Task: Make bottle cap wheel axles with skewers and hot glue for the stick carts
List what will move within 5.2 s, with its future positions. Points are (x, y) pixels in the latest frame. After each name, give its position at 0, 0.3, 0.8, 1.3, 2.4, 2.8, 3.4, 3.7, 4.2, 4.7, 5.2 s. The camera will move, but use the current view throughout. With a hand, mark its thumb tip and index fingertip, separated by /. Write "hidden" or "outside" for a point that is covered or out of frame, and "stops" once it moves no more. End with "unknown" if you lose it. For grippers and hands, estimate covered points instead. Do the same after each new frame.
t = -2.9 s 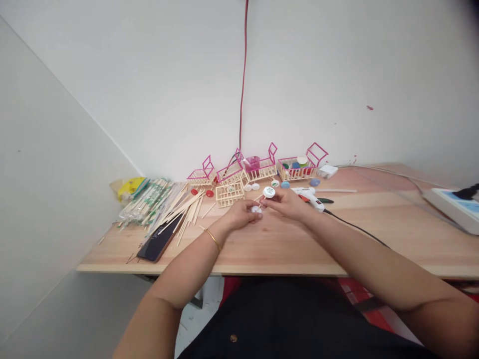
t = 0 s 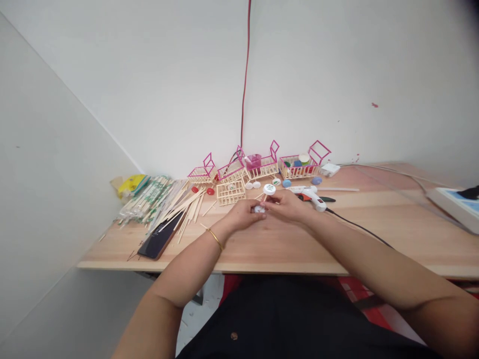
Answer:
skewer axle with two white cap wheels: (264, 199) (264, 199) (265, 197) (266, 196) (264, 197) (268, 193) (264, 194) (263, 194) (264, 201) (264, 203) (262, 212)
left hand: (266, 217)/(265, 211) (266, 217)/(265, 211) (266, 218)/(267, 207) (266, 215)/(266, 204) (262, 208)/(263, 207) (263, 209)/(261, 196) (257, 204)/(256, 193) (255, 205)/(254, 195) (254, 208)/(256, 200) (260, 207)/(256, 200) (247, 194)/(249, 194)
right hand: (261, 204)/(263, 207) (261, 204)/(262, 207) (262, 202)/(264, 206) (263, 200)/(267, 205) (261, 202)/(266, 206) (264, 199)/(264, 198) (266, 199)/(265, 188) (267, 194)/(268, 178) (265, 199)/(261, 198) (267, 205)/(264, 207) (265, 205)/(262, 206)

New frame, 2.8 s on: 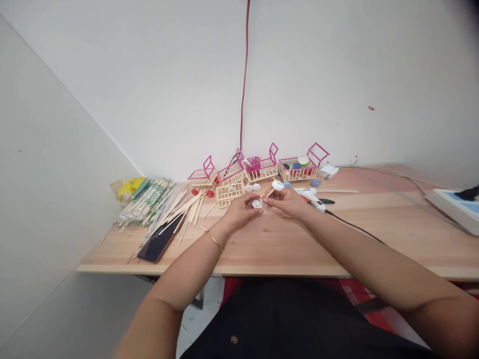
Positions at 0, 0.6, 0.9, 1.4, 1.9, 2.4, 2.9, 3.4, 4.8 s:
skewer axle with two white cap wheels: (267, 195) (264, 196) (262, 196) (263, 203) (263, 205) (262, 214) (264, 221) (261, 220) (263, 216)
left hand: (263, 211)/(261, 198) (256, 206)/(255, 195) (254, 207)/(253, 197) (254, 210)/(255, 202) (260, 209)/(256, 202) (246, 196)/(248, 196) (237, 190)/(238, 189) (240, 198)/(240, 194) (235, 195)/(237, 191)
right hand: (264, 201)/(264, 200) (265, 201)/(264, 190) (266, 196)/(267, 180) (264, 201)/(261, 200) (266, 207)/(263, 209) (265, 207)/(261, 208) (263, 217)/(262, 215) (264, 223)/(261, 220) (256, 190)/(255, 192)

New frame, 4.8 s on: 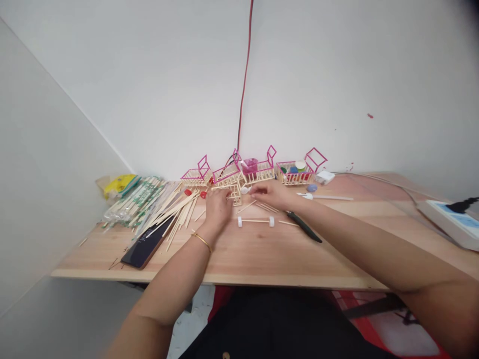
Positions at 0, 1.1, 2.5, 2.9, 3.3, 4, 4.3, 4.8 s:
white bottle cap: (300, 165) (300, 165) (280, 179) (262, 201) (258, 201) (254, 211) stops
short wooden skewer: hidden (257, 201) (246, 199) (248, 201) (251, 208) (240, 194) stops
left hand: (230, 198)/(233, 194) (257, 206)/(260, 203) (247, 204)/(249, 204) (248, 205)/(250, 205) (252, 208)/(252, 209) (243, 199)/(241, 205) (244, 200)/(242, 206) (245, 202)/(247, 205)
right hand: (253, 195)/(251, 196) (262, 200)/(260, 202) (279, 177)/(278, 175) (268, 201)/(262, 199) (261, 206)/(257, 200) (251, 211)/(254, 214) stops

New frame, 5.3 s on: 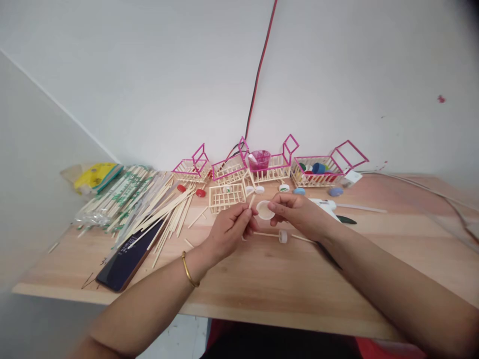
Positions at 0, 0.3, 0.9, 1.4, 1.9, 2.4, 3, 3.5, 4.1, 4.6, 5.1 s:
white bottle cap: (266, 209) (267, 201) (257, 213) (258, 216) (261, 222) (265, 226) (259, 221) (260, 212) (261, 216) stops
short wooden skewer: (250, 205) (255, 209) hidden hidden (258, 248) (263, 253) (259, 249) (265, 248) (281, 216) (280, 208) (267, 208)
left hand: (253, 211)/(258, 217) (256, 213)/(260, 220) (260, 217)/(258, 226) (261, 219)/(262, 224) (264, 226)/(251, 211) (272, 237)/(265, 222) (263, 224)/(261, 215) (263, 220)/(260, 213) (250, 213)/(251, 203) (250, 211)/(253, 210) (272, 211)/(271, 207)
right hand: (268, 204)/(270, 212) (270, 205)/(269, 204) (265, 220)/(261, 215) (267, 224)/(261, 220) (270, 228)/(265, 224) (273, 237)/(270, 228) (320, 199)/(316, 198) (300, 250)/(289, 238) (277, 216)/(270, 219) (278, 206)/(273, 215) (266, 210)/(267, 214)

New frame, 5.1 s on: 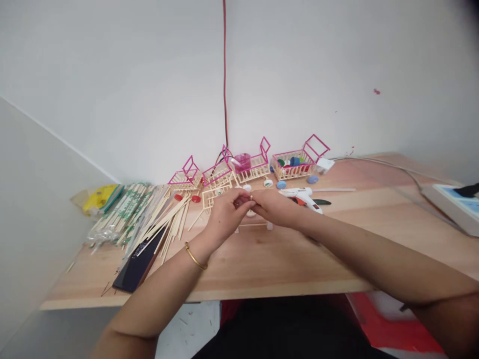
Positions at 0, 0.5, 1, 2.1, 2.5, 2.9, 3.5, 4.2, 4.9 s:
short wooden skewer: (249, 201) (242, 200) (241, 202) (239, 202) (239, 201) stops
white hot glue gun: (303, 196) (303, 196) (302, 196) (286, 182) (285, 196) (275, 202) stops
left hand: (252, 203)/(251, 200) (244, 201)/(245, 200) (240, 203)/(242, 200) (235, 202)/(237, 199) (236, 203)/(237, 198) (236, 203)/(237, 198) (236, 204)/(237, 198) (238, 204)/(240, 199) (241, 204)/(243, 200)
right hand: (249, 204)/(251, 207) (272, 201)/(267, 193) (306, 206)/(309, 202) (286, 191)/(284, 199) (280, 203)/(281, 208) (271, 208)/(278, 215) (271, 211)/(276, 215) (272, 213)/(276, 216) (271, 209)/(273, 212)

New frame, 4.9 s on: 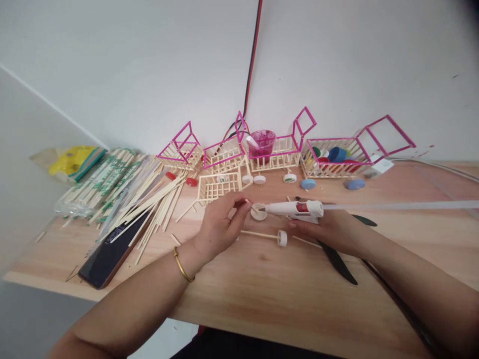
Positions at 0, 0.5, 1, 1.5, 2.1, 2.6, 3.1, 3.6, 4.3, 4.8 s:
short wooden skewer: (251, 205) (254, 204) (258, 203) stops
white hot glue gun: (297, 209) (303, 201) (306, 200) (316, 198) (315, 201) (312, 204) (313, 205) (317, 200) (331, 215) (324, 215)
left hand: (248, 208)/(252, 202) (251, 206)/(255, 201) (258, 206)/(261, 201) (260, 206)/(265, 205) (260, 206)/(266, 205) (260, 207)/(265, 207) stops
right hand: (289, 221)/(289, 221) (293, 213)/(292, 214) (297, 210)/(294, 212) (302, 208)/(302, 213) (304, 211)/(303, 213) (303, 215)/(301, 213) (303, 214)/(302, 215) (307, 211)/(306, 212) (334, 230)/(339, 231) (338, 224)/(346, 231)

